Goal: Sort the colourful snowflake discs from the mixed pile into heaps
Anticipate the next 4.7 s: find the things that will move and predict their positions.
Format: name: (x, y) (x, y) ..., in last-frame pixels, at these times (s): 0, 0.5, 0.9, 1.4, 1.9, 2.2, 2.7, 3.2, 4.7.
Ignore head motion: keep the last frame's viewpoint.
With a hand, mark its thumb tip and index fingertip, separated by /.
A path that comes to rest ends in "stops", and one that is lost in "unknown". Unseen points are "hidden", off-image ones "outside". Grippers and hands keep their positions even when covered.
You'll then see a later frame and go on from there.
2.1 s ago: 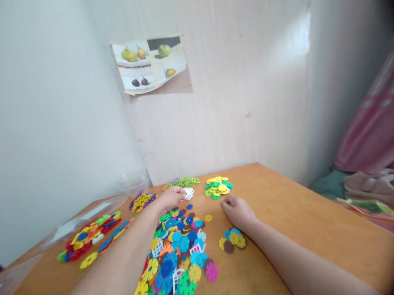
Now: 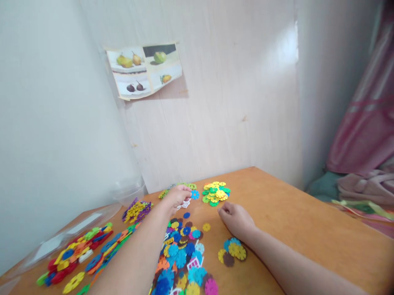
blue snowflake disc: (195, 195) (205, 192) (212, 190) stops
magenta snowflake disc: (211, 287) (211, 287) (211, 287) (211, 287) (211, 287) (211, 287) (211, 287) (207, 275) (228, 234)
right hand: (221, 210)/(225, 218) (221, 210)/(224, 217) (221, 209)/(224, 217) (222, 210)/(226, 218) (222, 210)/(227, 218) (223, 212)/(227, 218) (209, 263)/(218, 256) (205, 285)/(215, 272) (228, 232)/(226, 233)

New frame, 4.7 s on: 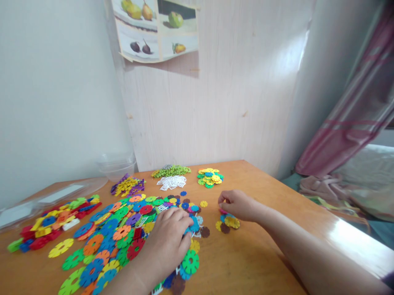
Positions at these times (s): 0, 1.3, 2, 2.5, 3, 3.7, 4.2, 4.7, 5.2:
small blue snowflake disc: hidden hidden (196, 215) (221, 208) hidden hidden hidden hidden hidden
light blue snowflake disc: hidden hidden hidden hidden hidden (193, 238) (193, 238) (194, 238) (201, 218)
left hand: (189, 233)/(196, 230) (191, 228)/(189, 231) (196, 220)/(197, 227) (189, 234)/(195, 234) (181, 242)/(193, 236) (184, 240)/(194, 235) (189, 239)/(198, 235) (188, 240)/(198, 235) (189, 233)/(193, 233)
right hand: (224, 208)/(221, 209) (226, 203)/(225, 205) (201, 221)/(199, 223) (222, 203)/(223, 207) (207, 229)/(205, 230) (213, 205)/(214, 207) (223, 205)/(222, 206) (201, 237)/(201, 233) (207, 217)/(209, 218)

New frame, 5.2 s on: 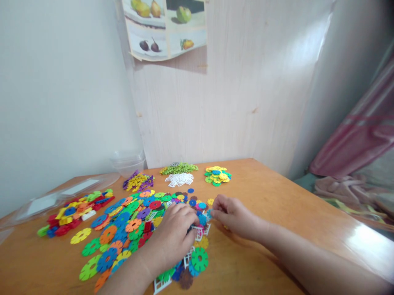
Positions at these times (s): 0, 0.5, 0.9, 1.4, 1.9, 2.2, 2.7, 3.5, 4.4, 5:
light blue snowflake disc: (209, 215) (228, 207) hidden hidden hidden hidden hidden hidden hidden hidden
light blue snowflake disc: hidden hidden (206, 219) (203, 215) (205, 218) (205, 217) (203, 214) (204, 217) (226, 193) (229, 208)
left hand: (196, 229)/(200, 229) (194, 230)/(197, 227) (204, 221)/(206, 218) (203, 220)/(199, 220) (207, 227)/(208, 217) (207, 222)/(209, 218) (201, 212)/(202, 211) (201, 213)/(201, 207) (195, 208)/(197, 207) (195, 224)/(198, 222)
right hand: (215, 214)/(217, 215) (232, 204)/(230, 205) (211, 216)/(209, 218) (205, 216)/(208, 220) (207, 212)/(212, 220) (206, 212)/(210, 219) (206, 220)/(205, 218) (204, 225)/(206, 215) (224, 197)/(224, 192) (222, 212)/(219, 205)

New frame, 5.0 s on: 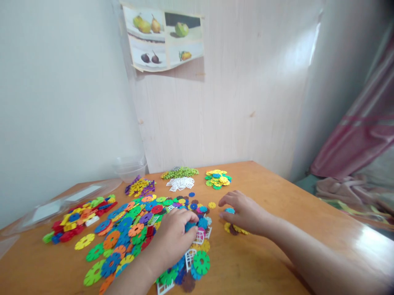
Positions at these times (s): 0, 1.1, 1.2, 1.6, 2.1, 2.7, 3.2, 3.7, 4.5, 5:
white plastic fence piece: hidden (195, 209) (195, 205) (188, 184) (187, 185) hidden hidden hidden hidden hidden
small yellow snowflake disc: (212, 205) (212, 205) (212, 205) (212, 205) (212, 205) (212, 205) (212, 206) (232, 206) hidden hidden
left hand: (196, 227)/(199, 225) (185, 210)/(185, 211) (183, 210)/(184, 211) (179, 214)/(180, 219) (177, 214)/(179, 219) (184, 218)/(186, 221) (182, 216)/(184, 219) (183, 217)/(185, 219) (192, 224)/(194, 226) (196, 230)/(199, 232)
right hand: (222, 215)/(220, 208) (200, 206)/(201, 209) (199, 203)/(201, 206) (190, 180)/(192, 183) (184, 177)/(186, 176) (214, 202)/(213, 201) (216, 205)/(217, 205) (233, 202)/(236, 203) (204, 221)/(210, 217) (207, 214)/(211, 213)

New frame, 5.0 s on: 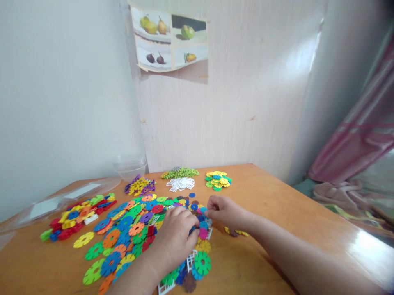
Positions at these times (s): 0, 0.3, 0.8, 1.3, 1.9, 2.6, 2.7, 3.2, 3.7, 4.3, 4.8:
small blue snowflake disc: (207, 215) (225, 206) (229, 211) hidden hidden hidden hidden hidden hidden hidden hidden
magenta snowflake disc: (203, 234) (203, 234) (203, 234) (205, 219) (228, 206) hidden hidden hidden (236, 212) hidden hidden
light blue snowflake disc: hidden hidden hidden hidden hidden (203, 227) (203, 227) (205, 225) (230, 207) (231, 209) (231, 210)
left hand: (197, 230)/(200, 232) (204, 232)/(205, 231) (204, 233)/(206, 232) (201, 228)/(203, 231) (193, 213)/(195, 213) (184, 215)/(187, 216) (183, 216)/(187, 216) (190, 220)/(193, 222) (193, 228)/(198, 228) (191, 228)/(196, 230) (189, 227)/(195, 229)
right hand: (208, 215)/(212, 213) (228, 205)/(229, 206) (231, 204)/(236, 206) (210, 220)/(210, 219) (228, 204)/(230, 205) (215, 210)/(215, 210) (209, 220)/(209, 217) (209, 222)/(211, 224) (234, 204)/(238, 206) (209, 252)/(212, 238) (206, 272)/(209, 252)

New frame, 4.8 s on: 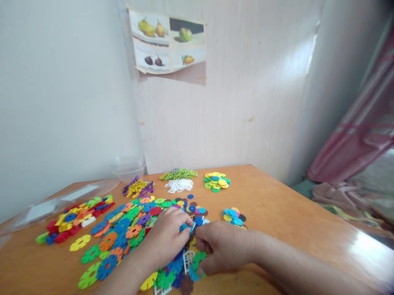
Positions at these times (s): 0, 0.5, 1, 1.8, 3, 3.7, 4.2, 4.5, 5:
green snowflake disc: (199, 261) (217, 194) (224, 191) (224, 191) (224, 191) (224, 191) (224, 191) (224, 191) hidden
blue snowflake disc: hidden hidden hidden hidden hidden hidden hidden (186, 217) (228, 188)
left hand: (186, 230)/(193, 231) (185, 221)/(188, 223) (184, 218)/(186, 220) (179, 216)/(181, 219) (176, 228)/(180, 229) (177, 227)/(178, 231) (184, 223)/(180, 230) (181, 224)/(184, 223) (181, 216)/(182, 216)
right hand: (204, 275)/(207, 255) (219, 193)/(224, 195) (232, 193)/(230, 191) (227, 191)/(224, 190) (186, 245)/(182, 242) (182, 246)/(182, 243) (188, 227)/(190, 231) (192, 217)/(193, 222) (231, 186)/(232, 189)

